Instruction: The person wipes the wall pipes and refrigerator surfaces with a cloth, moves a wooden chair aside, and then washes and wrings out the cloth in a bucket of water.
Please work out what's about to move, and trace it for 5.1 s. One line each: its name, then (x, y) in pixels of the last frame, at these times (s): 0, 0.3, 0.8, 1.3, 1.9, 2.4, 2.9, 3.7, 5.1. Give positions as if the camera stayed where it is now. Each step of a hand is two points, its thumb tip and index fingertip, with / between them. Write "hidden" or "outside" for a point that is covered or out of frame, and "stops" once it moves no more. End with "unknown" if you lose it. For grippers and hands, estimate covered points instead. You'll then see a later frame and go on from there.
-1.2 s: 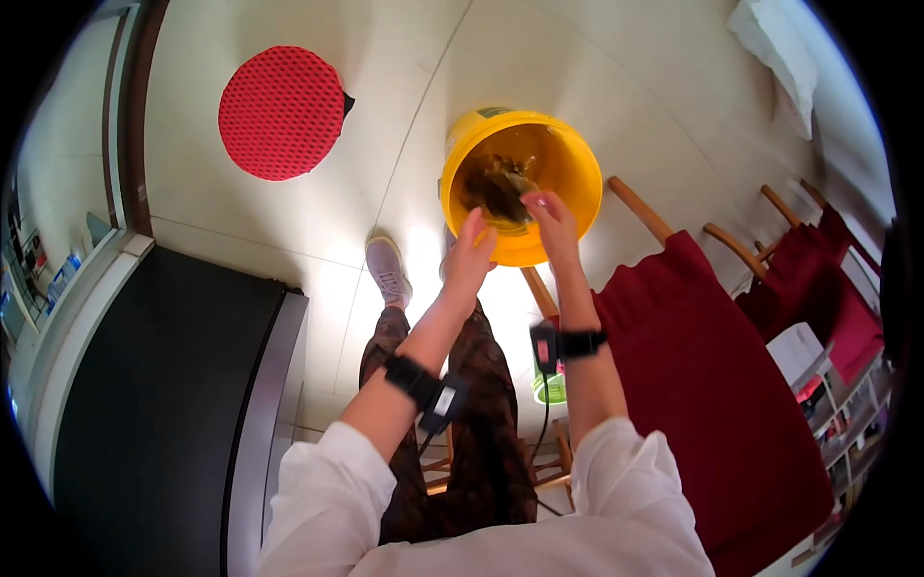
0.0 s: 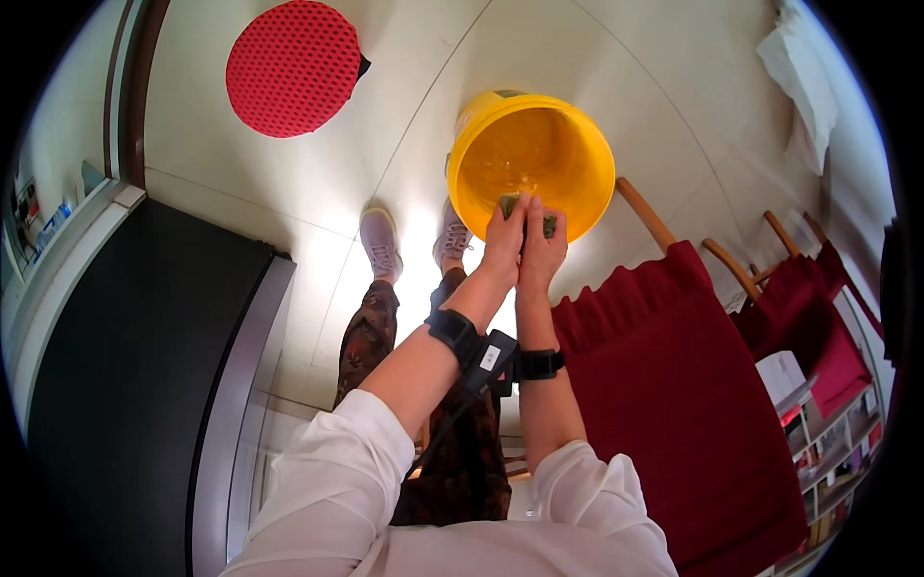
olive green cloth: (528, 219) (535, 232) (539, 237) (563, 226) (607, 498) outside outside outside outside
left hand: (523, 191)/(524, 195) (517, 189)/(532, 200) (535, 187)/(538, 211) (557, 194)/(543, 196) (659, 491)/(657, 440) unknown
right hand: (536, 204)/(534, 214) (546, 208)/(548, 212) (566, 201)/(559, 195) (595, 220)/(592, 208) (676, 462)/(652, 462) unknown

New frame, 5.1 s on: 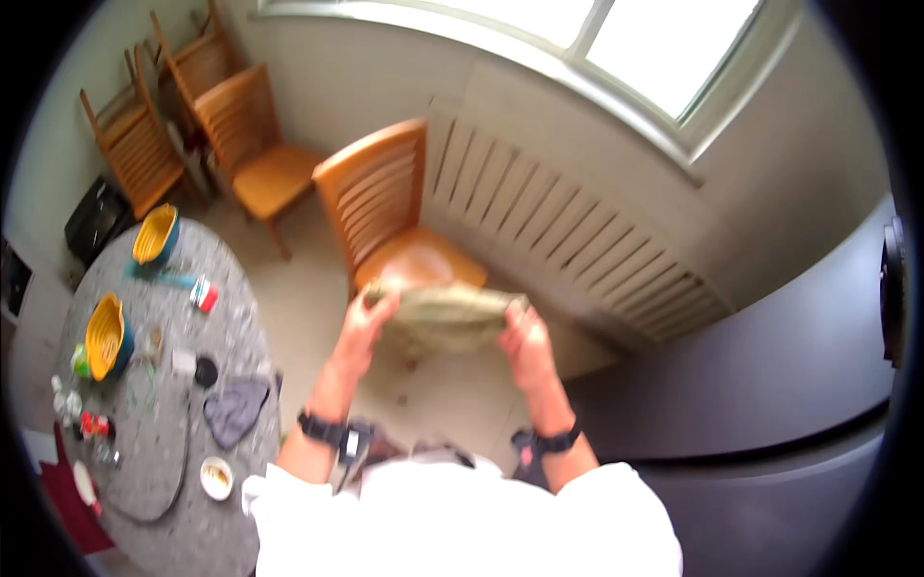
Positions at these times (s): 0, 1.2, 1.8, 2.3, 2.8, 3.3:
olive green cloth: (443, 314) (427, 227) (423, 243) (425, 258) (425, 268) (426, 273)
left hand: (394, 299)/(394, 291) (422, 192)/(424, 211) (393, 206)/(402, 209) (378, 265)/(390, 275) (400, 267)/(410, 276) (401, 267)/(400, 274)
right hand: (517, 308)/(513, 314) (495, 271)/(481, 277) (450, 243)/(431, 252) (451, 235)/(450, 240) (458, 244)/(454, 243) (457, 273)/(464, 273)

